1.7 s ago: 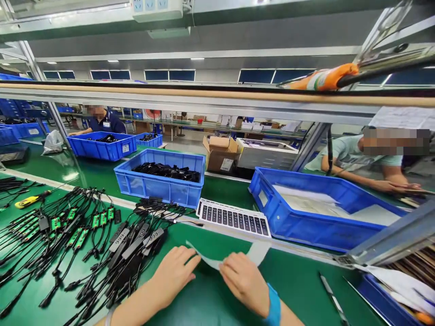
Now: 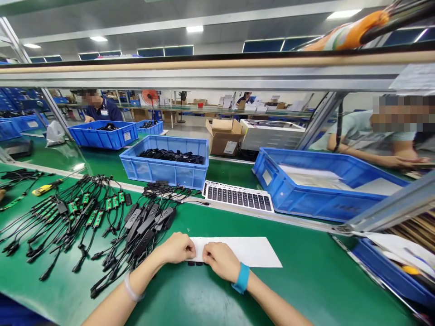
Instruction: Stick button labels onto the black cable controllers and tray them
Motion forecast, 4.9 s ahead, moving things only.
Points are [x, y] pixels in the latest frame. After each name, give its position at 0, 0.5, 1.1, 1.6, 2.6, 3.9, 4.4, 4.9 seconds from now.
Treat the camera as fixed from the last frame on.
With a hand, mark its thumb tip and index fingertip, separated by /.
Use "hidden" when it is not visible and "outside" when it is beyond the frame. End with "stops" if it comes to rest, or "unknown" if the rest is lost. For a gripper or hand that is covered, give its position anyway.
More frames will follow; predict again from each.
white sheet of button labels: [232, 252] [243, 266] [234, 266] [236, 263] [237, 258] stops
left hand: [189, 255]/[192, 261] [201, 255]/[198, 256] [215, 263]/[209, 264] [225, 269]/[220, 265] [248, 268]/[240, 263] [259, 280]/[249, 265] [256, 270]/[247, 268] [231, 260]/[228, 255]
right hand: [207, 257]/[204, 262] [208, 261]/[205, 261] [221, 265]/[219, 272] [225, 264]/[225, 271] [248, 267]/[248, 275] [270, 282]/[270, 288] [273, 273]/[271, 278] [271, 268]/[273, 274]

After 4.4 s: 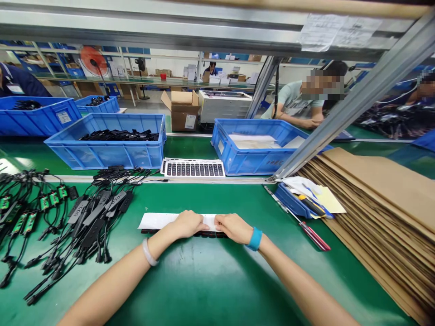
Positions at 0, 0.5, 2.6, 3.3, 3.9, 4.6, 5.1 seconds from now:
white sheet of button labels: [190, 224] [190, 224] [175, 200] stops
black cable controller: hidden hidden [77, 237] [161, 207] [191, 234] stops
black button label: hidden hidden [222, 208] [219, 207] [193, 232] stops
left hand: [205, 228]/[199, 228] [185, 226]/[183, 223] [95, 237]/[90, 235] [170, 217]/[169, 199] [197, 254]/[198, 228] [196, 251]/[198, 227] [196, 247]/[198, 228]
right hand: [218, 226]/[217, 230] [217, 223]/[217, 227] [230, 210]/[232, 208] [223, 204]/[227, 201] [195, 219]/[199, 220] [192, 222]/[197, 225] [191, 224]/[195, 226]

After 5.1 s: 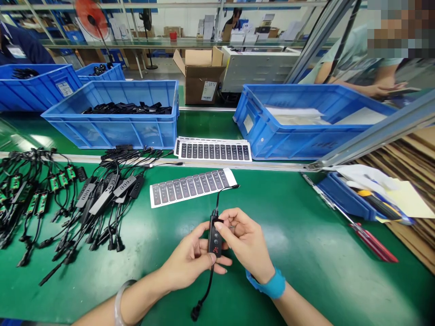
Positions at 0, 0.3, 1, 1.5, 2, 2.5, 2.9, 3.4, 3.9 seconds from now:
black cable controller: [215, 236] [214, 237] [216, 235] [229, 218] [317, 208] stops
black cable controller: hidden hidden hidden hidden hidden hidden hidden [120, 185] [135, 176]
black button label: [217, 237] [216, 238] [216, 236] [229, 218] [317, 207] stops
black button label: [224, 178] [224, 178] [224, 178] [224, 178] [224, 178] [224, 178] [221, 187] [241, 183] [222, 198]
left hand: [225, 255]/[222, 225] [225, 255]/[222, 225] [223, 245]/[224, 246] [213, 231]/[211, 214] [196, 222]/[192, 198] [199, 225]/[191, 199] [197, 225]/[190, 199] [138, 193]/[138, 181] [141, 179]/[137, 173]
right hand: [215, 222]/[219, 223] [215, 224]/[219, 222] [217, 219]/[208, 218] [235, 208]/[232, 191] [260, 182]/[257, 176] [224, 177]/[224, 177] [221, 177]/[223, 177] [253, 178]/[253, 179] [232, 193]/[232, 190]

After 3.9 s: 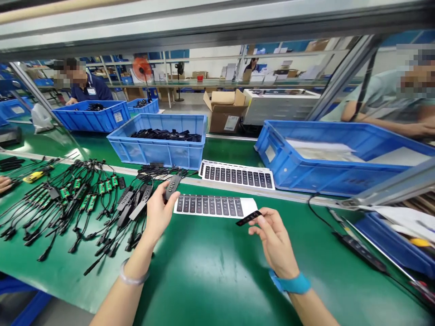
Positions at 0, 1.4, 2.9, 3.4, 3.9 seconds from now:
black cable controller: [172, 187] [234, 233] stops
black button label: [249, 218] [236, 234] stops
left hand: [177, 191]/[173, 186] [239, 252]/[235, 230] [240, 253]/[234, 233] [241, 252]/[234, 233] [243, 257]/[241, 245]
right hand: [259, 215]/[258, 213] [234, 230]/[237, 226] [234, 232]/[237, 227] [233, 234]/[236, 228] [224, 247]/[231, 217]

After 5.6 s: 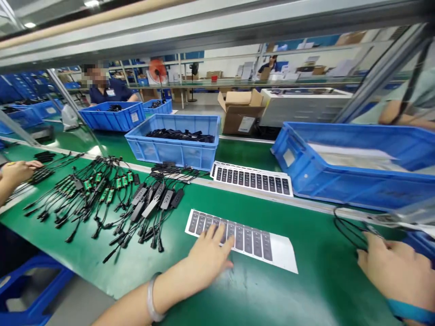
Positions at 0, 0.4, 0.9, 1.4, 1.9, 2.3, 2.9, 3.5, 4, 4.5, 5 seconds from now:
white sheet of button labels: [239, 240] [236, 235] [236, 234] [238, 226] stops
black cable controller: [387, 251] [396, 269] stops
black cable controller: [177, 198] [177, 198] [177, 198] [187, 192] [207, 214] [165, 190] [231, 240] [234, 243] stops
black button label: [267, 246] [266, 245] [283, 219] [253, 214] [240, 213] [250, 221] [241, 237] [237, 240] [237, 240] [237, 240] [242, 238]
left hand: [224, 258]/[226, 234] [212, 246]/[220, 241] [205, 235]/[212, 228] [189, 193]/[189, 190] [208, 217]/[213, 208] [171, 196]/[174, 187] [240, 260]/[238, 235] [243, 262]/[241, 239] stops
right hand: [347, 243]/[339, 236] [268, 227]/[262, 226] [297, 219]/[297, 223] [266, 214]/[270, 216] [254, 217]/[257, 219] [259, 217]/[261, 218] [240, 225]/[242, 227] [236, 228]/[238, 230] [235, 228]/[237, 231] [235, 229]/[237, 231] [243, 226]/[244, 228]

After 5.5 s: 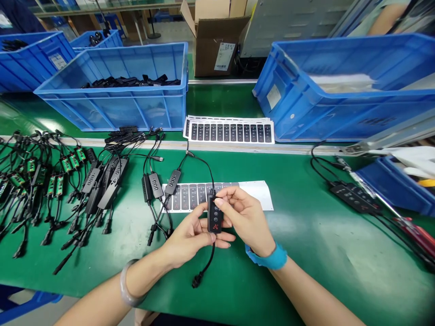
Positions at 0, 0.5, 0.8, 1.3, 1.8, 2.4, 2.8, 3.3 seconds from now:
white sheet of button labels: [217, 197] [217, 197] [217, 197] [217, 197] [217, 197] [217, 197] [217, 197] [208, 200]
black cable controller: [214, 215] [214, 214] [214, 214] [213, 213] [211, 212] [229, 207] [324, 185] [358, 197]
black button label: [216, 216] [216, 215] [215, 215] [214, 213] [211, 212] [228, 207] [287, 202] [358, 195]
black cable controller: [173, 182] [173, 182] [173, 182] [173, 182] [173, 182] [173, 182] [158, 175] [146, 175]
left hand: [222, 236]/[220, 207] [222, 232]/[221, 207] [221, 232]/[220, 206] [224, 232]/[221, 207] [221, 221]/[223, 220] [186, 196]/[186, 188] [153, 181]/[153, 168] [197, 211]/[207, 205]
right hand: [215, 199]/[217, 198] [214, 200]/[216, 199] [214, 201]/[215, 198] [208, 210]/[212, 186] [215, 198]/[205, 191] [221, 190]/[215, 176] [313, 184]/[307, 178] [237, 185]/[233, 184]

